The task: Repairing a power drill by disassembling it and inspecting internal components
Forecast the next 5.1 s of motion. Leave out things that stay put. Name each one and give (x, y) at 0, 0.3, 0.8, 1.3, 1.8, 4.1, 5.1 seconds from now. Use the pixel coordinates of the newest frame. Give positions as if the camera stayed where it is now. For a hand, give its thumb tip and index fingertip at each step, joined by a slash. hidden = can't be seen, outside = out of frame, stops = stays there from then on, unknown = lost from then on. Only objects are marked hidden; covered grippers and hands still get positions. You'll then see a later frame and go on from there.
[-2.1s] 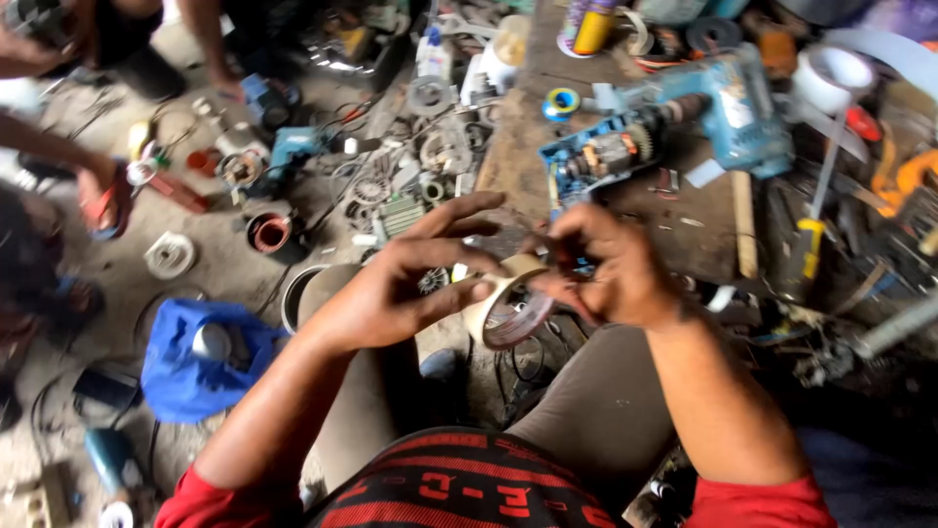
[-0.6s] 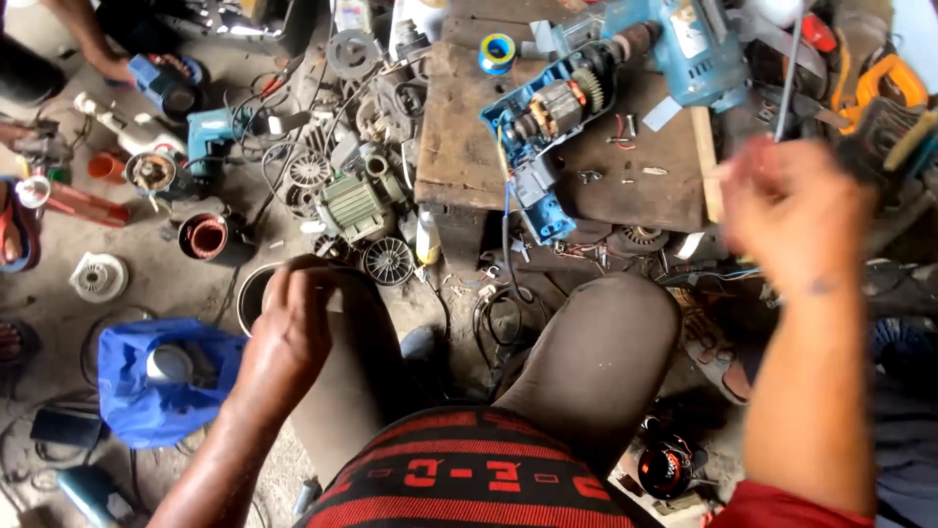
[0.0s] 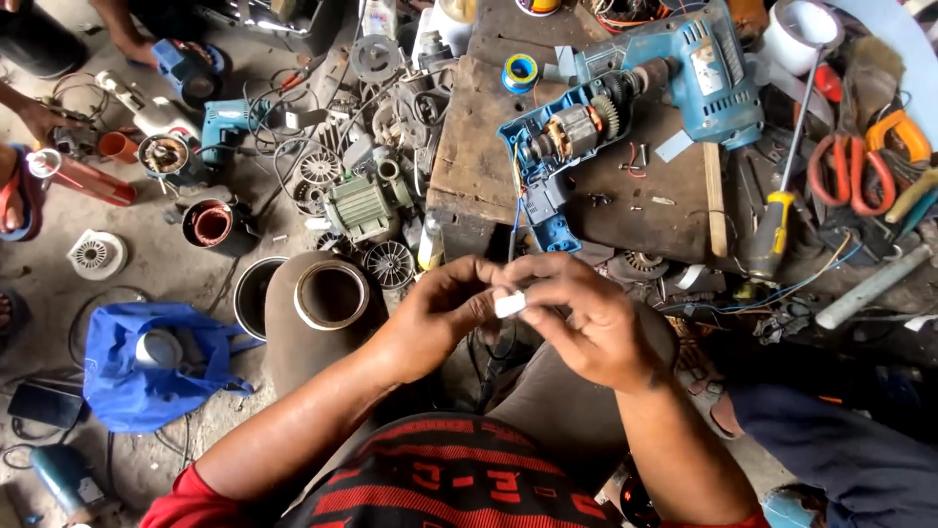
small piece of masking tape: (509, 304) (562, 206) (527, 205) (526, 202) (498, 185) hidden hidden
left hand: (506, 297)/(513, 292) (526, 226)/(517, 214) (511, 209)/(516, 204) (506, 202)/(503, 204) (510, 205)/(501, 199) (609, 216)/(629, 175) (510, 188)/(502, 181)
right hand: (527, 310)/(524, 307) (572, 207)/(561, 200) (530, 187)/(523, 185) (529, 189)/(523, 190) (498, 169)/(497, 167) (492, 180)/(490, 172) (508, 185)/(489, 177)

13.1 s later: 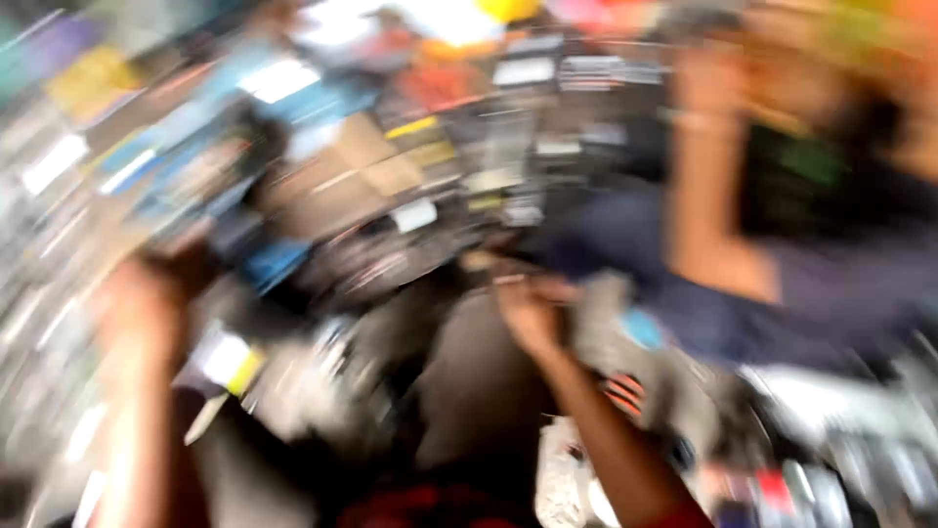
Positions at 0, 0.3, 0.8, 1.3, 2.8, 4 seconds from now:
roll of cream masking tape: hidden (164, 386) (165, 345) (294, 121) (269, 132) hidden
left hand: (171, 258)/(153, 271) (120, 384)/(79, 384) (115, 378)/(109, 382) (208, 309)/(212, 297) (230, 289)/(247, 253) outside
right hand: (516, 293)/(516, 286) (382, 309)/(376, 301) (195, 361)/(183, 352) (302, 172)/(290, 149) (201, 238)/(209, 195) unknown

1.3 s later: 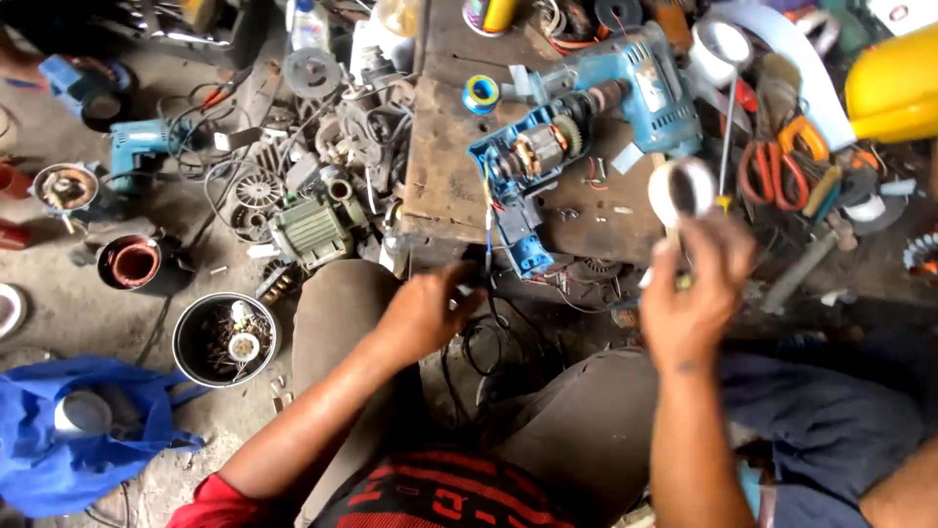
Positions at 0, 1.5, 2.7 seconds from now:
roll of cream masking tape: (682, 194) (648, 187) hidden
left hand: (483, 292)/(483, 278) (512, 290)/(529, 257) (166, 392)/(99, 358)
right hand: (659, 244)/(668, 221) (511, 229)/(537, 196) unknown

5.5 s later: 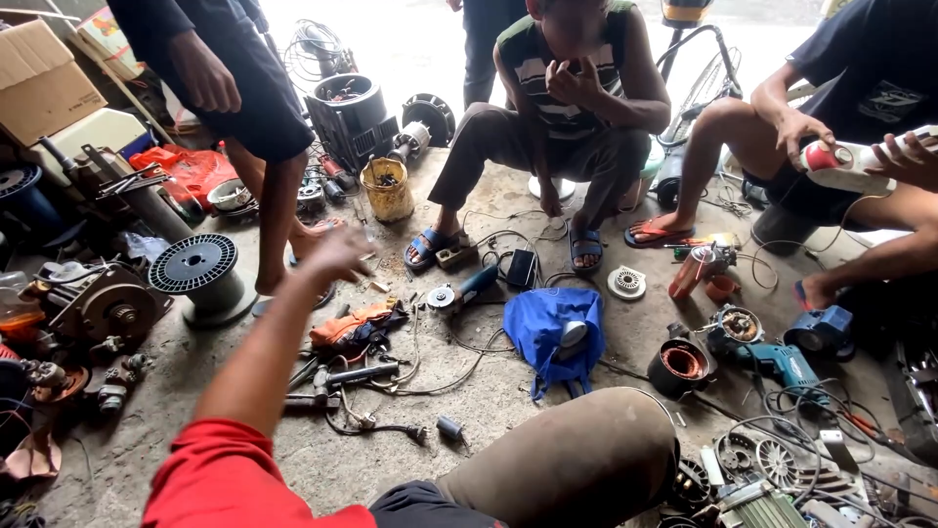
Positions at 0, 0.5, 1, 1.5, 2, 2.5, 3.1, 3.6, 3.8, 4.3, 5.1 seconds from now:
left hand: (372, 245)/(372, 230) (433, 393)/(430, 375) (586, 389)/(605, 377) outside outside outside outside outside outside outside outside

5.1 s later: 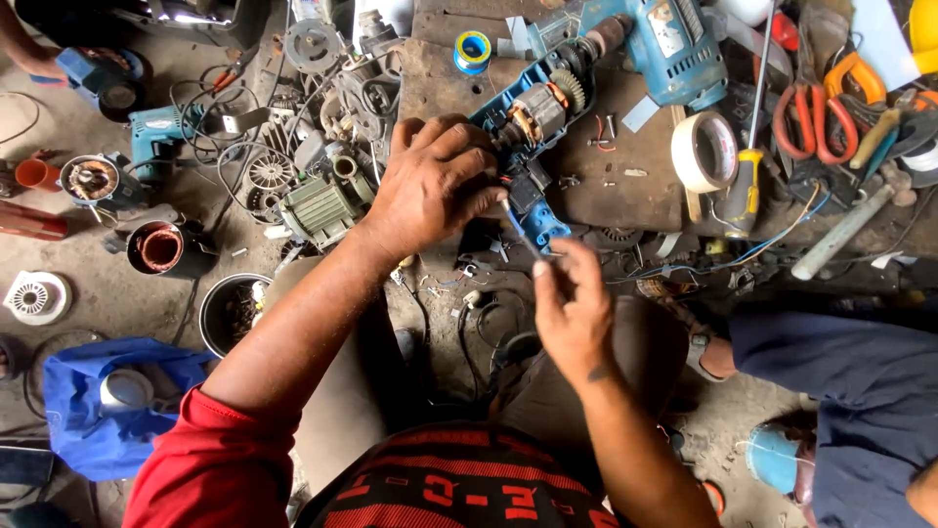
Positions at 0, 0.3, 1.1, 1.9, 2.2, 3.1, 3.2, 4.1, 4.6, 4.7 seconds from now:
left hand: (510, 194)/(490, 175) (511, 201)/(491, 175) (493, 202)/(507, 190) (475, 210)/(507, 191) (471, 190)/(491, 151) (491, 184)/(493, 176) (484, 195)/(499, 171) (486, 167)/(483, 124) (476, 166)/(480, 132) (474, 170)/(485, 134)
right hand: (548, 270)/(555, 246) (568, 253)/(546, 236) (538, 248)/(515, 216) (532, 242)/(510, 212) (533, 241)/(520, 205) (537, 247)/(523, 219) (546, 250)/(532, 211) (538, 247)/(512, 218) (487, 188)/(484, 158) (489, 186)/(484, 159)

